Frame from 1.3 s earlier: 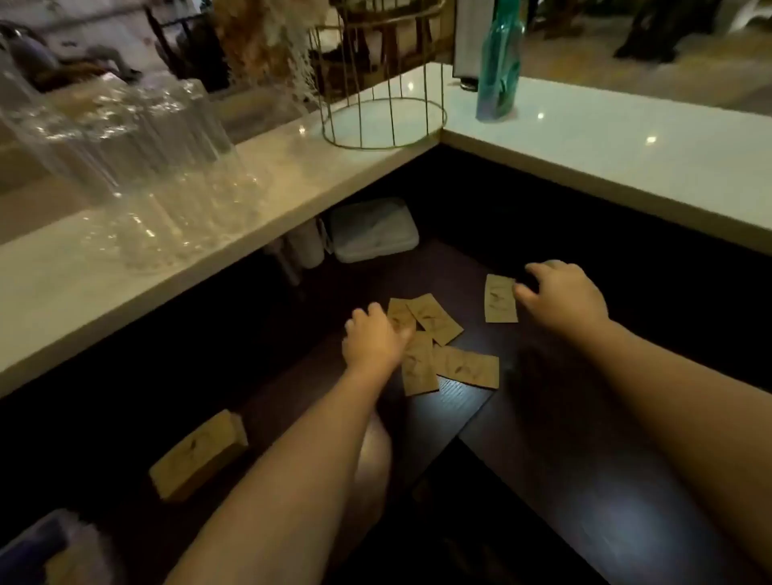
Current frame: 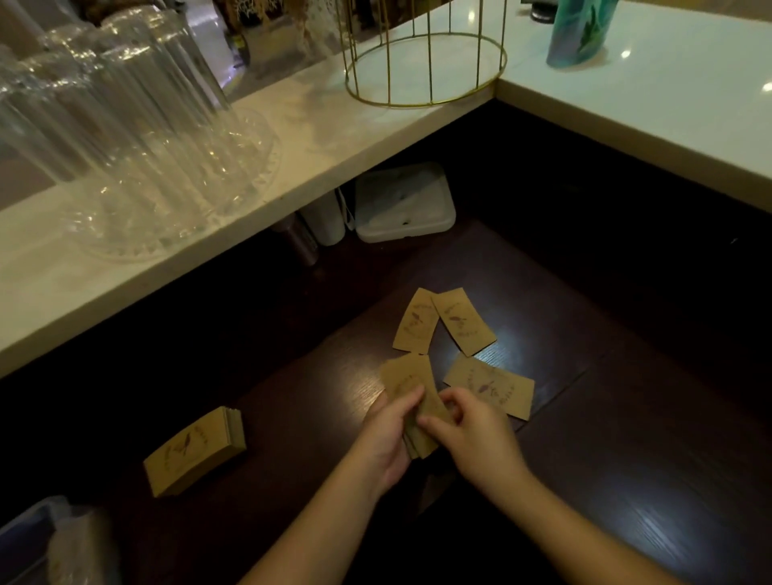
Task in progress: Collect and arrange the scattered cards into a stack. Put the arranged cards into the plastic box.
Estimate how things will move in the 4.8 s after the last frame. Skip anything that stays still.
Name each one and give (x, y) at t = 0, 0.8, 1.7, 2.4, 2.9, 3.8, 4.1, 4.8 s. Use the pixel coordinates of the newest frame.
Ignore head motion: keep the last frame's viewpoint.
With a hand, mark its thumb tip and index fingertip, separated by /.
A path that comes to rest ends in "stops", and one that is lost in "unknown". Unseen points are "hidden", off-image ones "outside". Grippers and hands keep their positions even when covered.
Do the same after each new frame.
brown printed card: (414, 398) (382, 421) hidden hidden hidden hidden hidden hidden
brown printed card: (491, 386) (454, 383) (362, 435) hidden hidden hidden hidden hidden
brown printed card: (464, 321) (464, 321) (464, 321) (357, 435) (301, 471) hidden hidden hidden
brown printed card: (416, 321) (416, 321) (416, 321) (412, 323) (382, 330) (224, 548) (155, 486) hidden
left hand: (423, 387)/(430, 381) (356, 384)/(390, 395) (350, 400)/(366, 399) (362, 419)/(360, 412) (281, 447)/(305, 442) (247, 537)/(250, 488) (160, 495)/(141, 476) (167, 458)/(148, 451)
right hand: (416, 420)/(426, 409) (460, 377)/(467, 379) (464, 328)/(483, 326) (413, 323)/(427, 352) (393, 329)/(400, 331) (256, 506)/(254, 480) (201, 458)/(217, 443) (184, 450)/(222, 420)

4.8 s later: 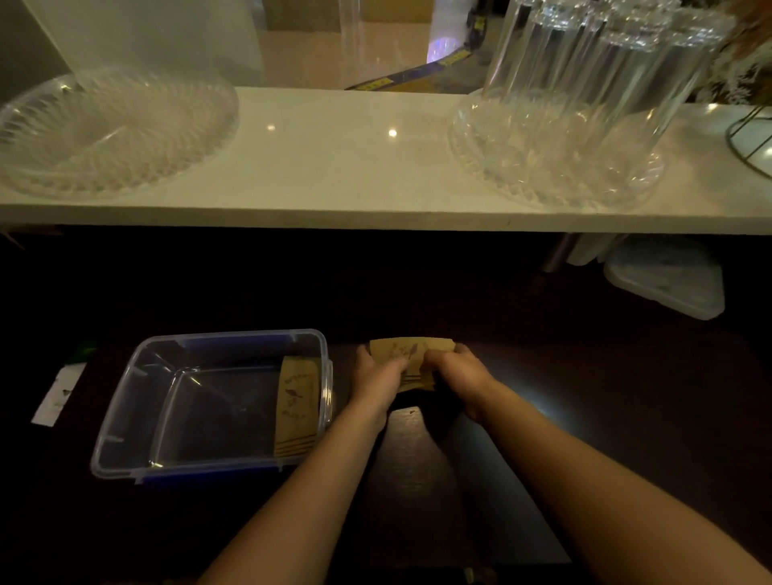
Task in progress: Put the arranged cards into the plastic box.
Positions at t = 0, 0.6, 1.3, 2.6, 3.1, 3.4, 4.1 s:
thick stack of brown cards: (411, 363) (420, 392) (421, 415) (408, 426) (290, 401) (225, 395) (259, 395)
left hand: (406, 360)/(376, 342) (412, 396)/(387, 341) (422, 443)/(391, 381) (412, 468)/(388, 427) (272, 411)/(283, 391) (228, 395)/(223, 389) (256, 397)/(256, 392)
right hand: (419, 363)/(433, 354) (432, 414)/(450, 355) (444, 446)/(445, 377) (407, 449)/(404, 376) (269, 416)/(279, 355) (350, 376)/(345, 370) (297, 425)/(294, 400)

